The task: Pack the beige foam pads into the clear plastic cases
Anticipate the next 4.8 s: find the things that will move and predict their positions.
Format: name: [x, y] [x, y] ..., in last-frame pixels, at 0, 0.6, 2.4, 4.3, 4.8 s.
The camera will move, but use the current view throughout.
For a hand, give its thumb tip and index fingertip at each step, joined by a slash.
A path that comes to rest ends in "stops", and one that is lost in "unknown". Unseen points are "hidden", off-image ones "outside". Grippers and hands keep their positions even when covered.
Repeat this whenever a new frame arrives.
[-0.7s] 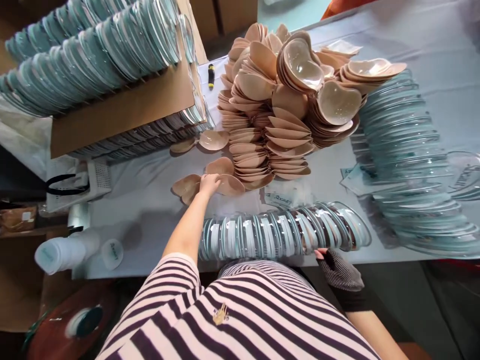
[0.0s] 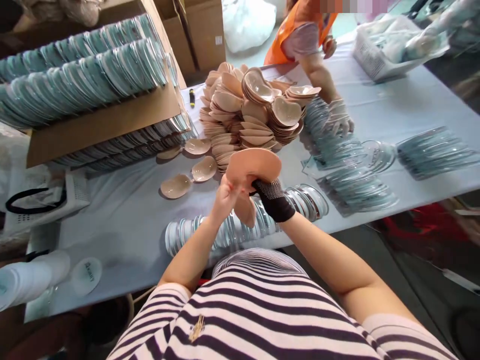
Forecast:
beige foam pad pair: [251, 178] [264, 216] [264, 212] [269, 250] [264, 237]
left hand: [243, 184]/[244, 179] [260, 224]/[262, 230] [264, 222]/[266, 225] unknown
right hand: [247, 177]/[247, 172] [264, 220]/[257, 225] unknown

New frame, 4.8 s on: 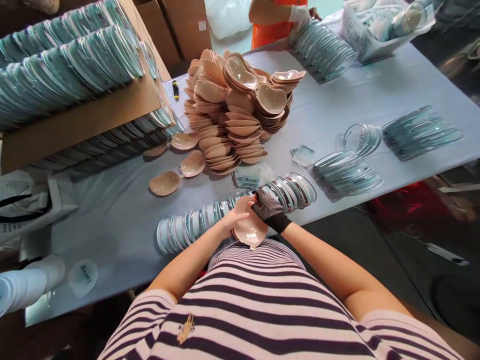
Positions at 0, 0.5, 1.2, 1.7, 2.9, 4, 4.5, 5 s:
beige foam pad pair: [250, 227] [240, 206] [242, 206] [242, 209] [274, 227] [263, 226] [262, 222] [257, 211]
small clear printed packet: hidden [244, 177] [243, 207] [245, 221] hidden hidden hidden hidden
left hand: [250, 214]/[252, 206] [234, 199]/[237, 199] [227, 188]/[242, 188] [243, 212]/[242, 211] [259, 220]/[253, 215] [258, 213]/[255, 212] [252, 216]/[254, 208] [251, 216]/[263, 194]
right hand: [251, 201]/[251, 199] [244, 172]/[240, 170] [240, 190]/[237, 188] [248, 219]/[245, 216] [276, 238]/[284, 226] [265, 233]/[268, 225] [264, 233]/[268, 217] [258, 214]/[263, 210]

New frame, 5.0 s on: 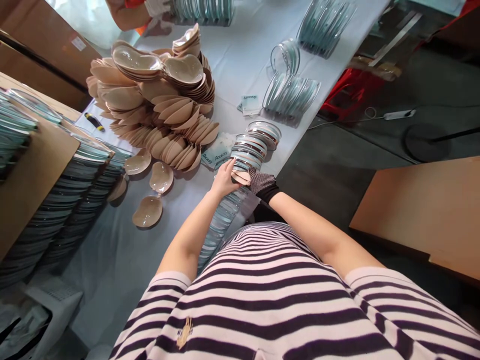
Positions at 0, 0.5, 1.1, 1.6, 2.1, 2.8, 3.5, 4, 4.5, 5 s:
left hand: [240, 184]/[237, 159] [242, 184]/[238, 161] [243, 185]/[240, 162] [243, 184]/[240, 166] [244, 184]/[242, 173] [242, 177]/[243, 178] [245, 179]/[244, 177] [247, 174]/[247, 171] [247, 172]/[248, 171] [160, 183]/[153, 184]
right hand: [244, 178]/[246, 173] [248, 178]/[249, 173] [248, 179]/[248, 178] [253, 181]/[247, 179] [251, 179]/[247, 179] [250, 180]/[250, 182] [247, 186]/[246, 184] [250, 187]/[250, 184] [250, 184]/[253, 182] [240, 173]/[238, 169]

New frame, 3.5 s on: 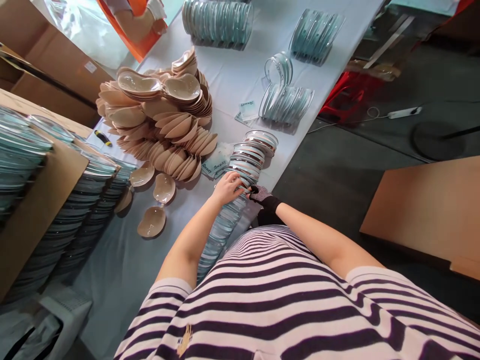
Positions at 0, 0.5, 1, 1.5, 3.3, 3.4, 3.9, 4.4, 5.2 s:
beige foam pad pair: [159, 205] [159, 205] [159, 205] [161, 203] [225, 209] [224, 204] [215, 208] [215, 216] [205, 206]
left hand: [243, 188]/[242, 186] [244, 183]/[245, 180] [245, 182]/[246, 180] [163, 195]/[157, 196] [233, 230]/[237, 237] [231, 227]/[235, 234] [217, 211]/[221, 214] [193, 207]/[217, 205] [180, 204]/[200, 195]
right hand: [246, 195]/[245, 193] [249, 196]/[249, 192] [249, 193]/[252, 190] [238, 183]/[236, 179] [227, 226]/[230, 226] [226, 222]/[229, 222] [227, 214]/[232, 211] [228, 233]/[239, 232] [221, 169]/[212, 162]

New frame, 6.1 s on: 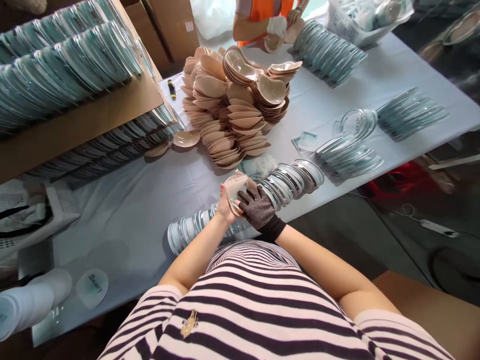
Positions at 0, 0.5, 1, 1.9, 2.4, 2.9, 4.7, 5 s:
beige foam pad pair: [237, 195] [243, 199] [280, 198] [262, 236] [259, 225] [259, 215] hidden hidden
small clear printed packet: [235, 187] [247, 214] [277, 203] hidden hidden hidden hidden hidden
left hand: [226, 182]/[242, 184] [242, 204]/[237, 197] [264, 191]/[265, 187] [255, 221]/[252, 220] [255, 228]/[256, 223] [252, 223]/[252, 220] unknown
right hand: [238, 210]/[236, 205] [254, 208]/[250, 200] [283, 210]/[279, 206] [266, 246]/[271, 230] [259, 234]/[265, 222] [262, 223]/[264, 221] [282, 200]/[277, 201] [290, 185]/[284, 187]

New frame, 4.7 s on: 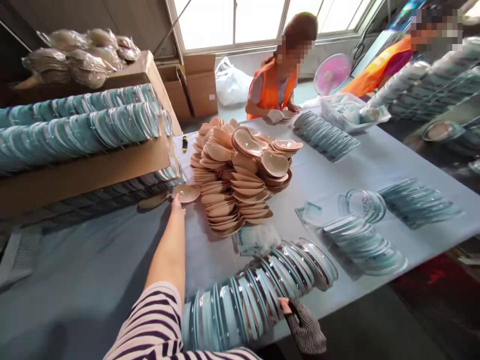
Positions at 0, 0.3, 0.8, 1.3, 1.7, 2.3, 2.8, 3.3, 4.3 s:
beige foam pad pair: hidden [172, 196] [223, 238] [232, 285] outside outside outside [217, 328] [199, 313]
right hand: [283, 304]/[276, 301] [293, 283]/[286, 281] [216, 251]/[213, 242] [236, 285]/[231, 272] outside/[207, 359] outside outside outside [250, 242]/[246, 235]

